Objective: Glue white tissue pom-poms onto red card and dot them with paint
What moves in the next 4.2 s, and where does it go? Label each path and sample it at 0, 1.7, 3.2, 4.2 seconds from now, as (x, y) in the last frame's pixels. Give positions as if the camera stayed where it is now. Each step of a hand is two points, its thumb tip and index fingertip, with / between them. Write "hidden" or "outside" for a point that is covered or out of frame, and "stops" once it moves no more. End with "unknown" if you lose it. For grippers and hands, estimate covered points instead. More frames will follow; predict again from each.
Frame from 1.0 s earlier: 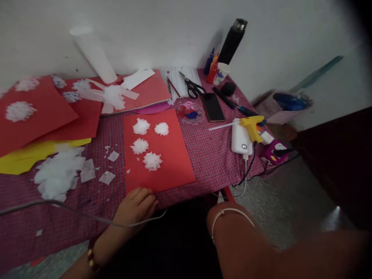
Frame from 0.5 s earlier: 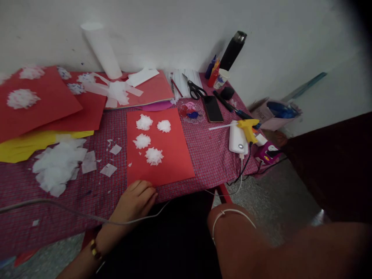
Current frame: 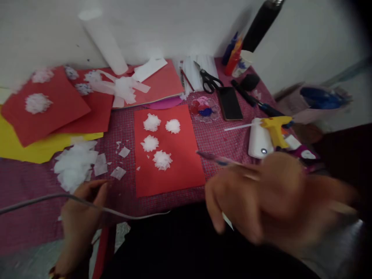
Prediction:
wooden-handled paintbrush: (238, 165) (186, 174) (205, 151) (190, 161)
small white tissue square: (118, 173) (149, 176) (179, 156) (167, 159)
left hand: (112, 186)/(112, 182) (146, 165)/(153, 171) (170, 160)/(169, 164) (163, 160)/(161, 163)
right hand: (243, 161)/(207, 166) (172, 175)/(169, 178) (194, 149)/(192, 151) (180, 161)/(172, 162)

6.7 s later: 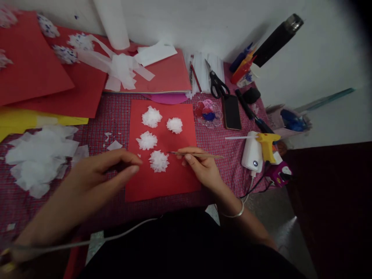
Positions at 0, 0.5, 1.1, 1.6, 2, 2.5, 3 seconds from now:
wooden-handled paintbrush: (196, 154) (182, 153) (186, 148) (183, 151) (187, 149) (189, 147) (187, 150)
left hand: (131, 170)/(132, 164) (146, 160)/(157, 148) (157, 163)/(162, 158) (154, 163)/(159, 165) (153, 160)/(156, 161) (159, 159)/(162, 159) (143, 150)/(149, 149)
right hand: (186, 155)/(179, 152) (169, 154)/(160, 154) (175, 150)/(168, 155) (171, 153)/(163, 158) (175, 150)/(169, 155) (177, 151)/(173, 157) (176, 151)/(173, 158)

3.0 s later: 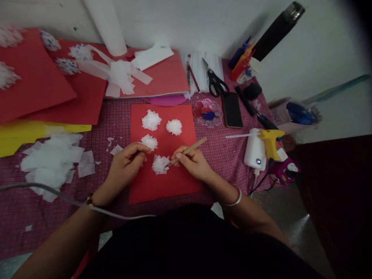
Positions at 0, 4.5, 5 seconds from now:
wooden-handled paintbrush: (187, 152) hidden (173, 179)
left hand: (144, 153)/(150, 152) (115, 152)/(102, 167) (149, 178)/(145, 180)
right hand: (175, 153)/(173, 160) (207, 145)/(208, 139) (165, 179)/(167, 182)

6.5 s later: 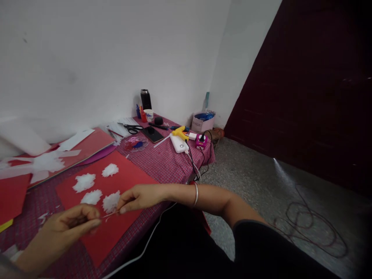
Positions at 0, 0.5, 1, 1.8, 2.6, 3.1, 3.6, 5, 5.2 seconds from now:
wooden-handled paintbrush: (117, 212) (118, 212) (122, 210) (128, 200) (128, 201) (131, 197) (128, 201) (128, 201) (134, 196)
left hand: (101, 220)/(94, 226) (103, 218)/(90, 225) (104, 220)/(88, 227) (104, 214)/(94, 223) (100, 219)/(94, 230) (101, 214)/(103, 218) (101, 218)/(104, 222) (98, 216)/(97, 222) (87, 212)/(90, 217)
right hand: (119, 217)/(119, 215) (118, 216)/(118, 216) (119, 215)/(119, 217) (124, 205)/(126, 204) (126, 205)/(124, 205) (131, 200)/(130, 200) (128, 203)/(127, 204) (126, 204)/(125, 203) (131, 199)/(131, 200)

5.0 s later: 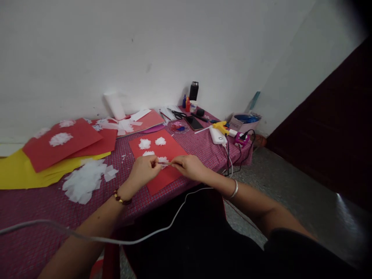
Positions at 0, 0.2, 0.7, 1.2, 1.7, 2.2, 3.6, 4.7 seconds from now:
wooden-handled paintbrush: (173, 164) (178, 162) (179, 165) (177, 165) (177, 165) (177, 166) (175, 171) (175, 177)
left hand: (156, 165)/(155, 168) (151, 160)/(151, 164) (162, 163)/(163, 164) (160, 165)/(163, 167) (159, 164)/(159, 168) (161, 163)/(161, 166) (147, 153)/(147, 151) (168, 169)/(167, 172)
right hand: (173, 165)/(171, 165) (176, 163)/(174, 164) (178, 165)/(176, 166) (176, 167)/(174, 169) (172, 166)/(171, 170) (174, 167)/(173, 171) (173, 171)/(170, 175) (174, 177)/(168, 181)

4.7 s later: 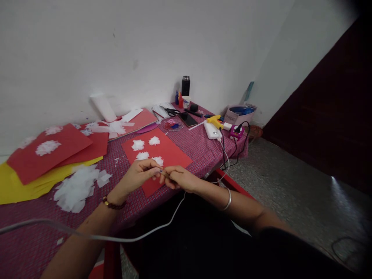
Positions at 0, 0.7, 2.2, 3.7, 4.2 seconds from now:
wooden-handled paintbrush: (169, 177) (169, 176) (167, 175) (186, 151) (192, 150)
left hand: (160, 170)/(161, 173) (159, 166)/(156, 170) (155, 160)/(161, 166) (149, 163)/(149, 164) (173, 155)/(174, 163)
right hand: (168, 177)/(161, 182) (166, 173)/(162, 182) (167, 164)/(163, 164) (184, 147)/(181, 147) (175, 159)/(174, 156)

